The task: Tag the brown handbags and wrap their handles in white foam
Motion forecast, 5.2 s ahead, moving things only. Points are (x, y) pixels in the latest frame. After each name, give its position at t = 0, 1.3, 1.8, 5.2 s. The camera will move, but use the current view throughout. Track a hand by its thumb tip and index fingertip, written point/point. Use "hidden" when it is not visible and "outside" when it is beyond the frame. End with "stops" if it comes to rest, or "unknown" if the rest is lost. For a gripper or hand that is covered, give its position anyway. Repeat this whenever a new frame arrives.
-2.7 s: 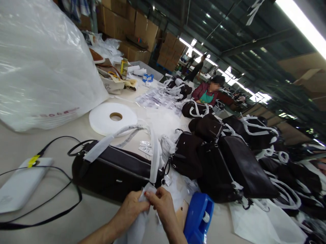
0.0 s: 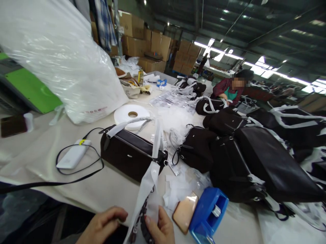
large white foam wrap: (144, 203) (146, 203) (146, 199) (141, 196)
left hand: (126, 204)/(131, 205) (150, 191)/(147, 190) (151, 186)/(146, 190) (147, 202)/(142, 198)
right hand: (148, 216)/(146, 207) (154, 197)/(152, 195) (154, 197)/(152, 194) (204, 243)/outside

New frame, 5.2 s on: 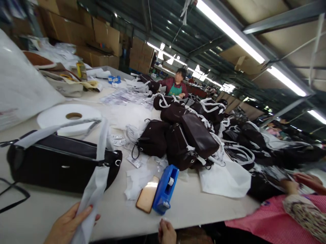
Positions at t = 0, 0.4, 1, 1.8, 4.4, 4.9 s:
large white foam wrap: (91, 202) (95, 208) (99, 203) (95, 214) (107, 163) (107, 163)
piece of clear tape: (162, 219) (106, 215) (92, 205) hidden hidden hidden
left hand: (98, 203)/(94, 205) (93, 207)/(94, 209) (90, 209)/(89, 218) (83, 199)/(85, 207) unknown
right hand: (163, 213)/(158, 226) (108, 215)/(108, 228) (94, 201)/(100, 210) (94, 204)/(95, 213) (122, 151)/(121, 149) (133, 159)/(134, 156)

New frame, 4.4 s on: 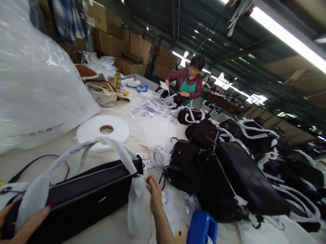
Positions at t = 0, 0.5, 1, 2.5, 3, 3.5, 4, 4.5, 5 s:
dark brown handbag with wrapped handles: hidden hidden (80, 201) (80, 201) (80, 201) (85, 201) (89, 201) (87, 201) (81, 202)
white hang tag with string: hidden (159, 186) (150, 221) outside outside outside outside outside outside
right hand: (149, 183)/(148, 177) (159, 192)/(158, 184) (153, 215)/(151, 208) unknown

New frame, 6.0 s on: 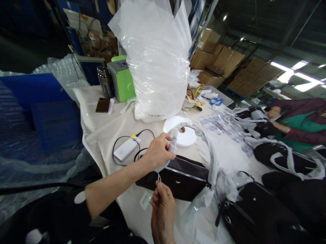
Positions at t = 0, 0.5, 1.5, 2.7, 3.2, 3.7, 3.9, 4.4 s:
white hang tag with string: (146, 200) (157, 198) (153, 195) (142, 201) (147, 196) (150, 191) (152, 190) (149, 187)
left hand: (174, 156)/(172, 142) (173, 152)/(169, 141) (174, 155)/(170, 142) (155, 179)/(162, 181) (151, 196)/(167, 176) (154, 188)/(164, 183) (153, 172)/(160, 170) (145, 170)/(145, 175)
right hand: (161, 182)/(158, 186) (159, 186)/(158, 181) (155, 180)/(152, 181) (153, 180)/(154, 184) (152, 184)/(150, 178) unknown

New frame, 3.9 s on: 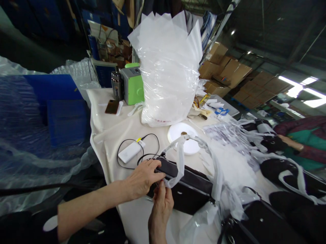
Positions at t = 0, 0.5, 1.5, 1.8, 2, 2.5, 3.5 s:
white hang tag with string: (155, 197) (152, 193) (145, 186) (145, 188) (149, 188) (147, 185) (147, 199)
left hand: (158, 178)/(165, 177) (151, 175)/(150, 181) (147, 202)/(145, 200) (149, 188)/(145, 194) (147, 185)/(146, 186) (143, 183)/(139, 187) (136, 208)/(138, 211)
right hand: (162, 183)/(157, 182) (155, 188)/(156, 185) (152, 191)/(149, 198) (154, 191)/(151, 199) (156, 191)/(156, 193) (150, 190)/(149, 195) (147, 200)/(145, 199)

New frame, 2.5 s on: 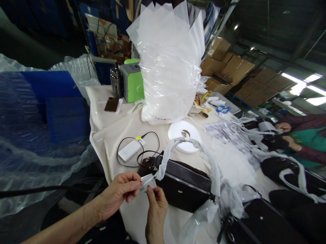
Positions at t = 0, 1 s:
white hang tag with string: (147, 184) (147, 198)
left hand: (143, 182)/(139, 187) (136, 208)/(138, 210)
right hand: (150, 189)/(149, 194) (147, 200)/(145, 198)

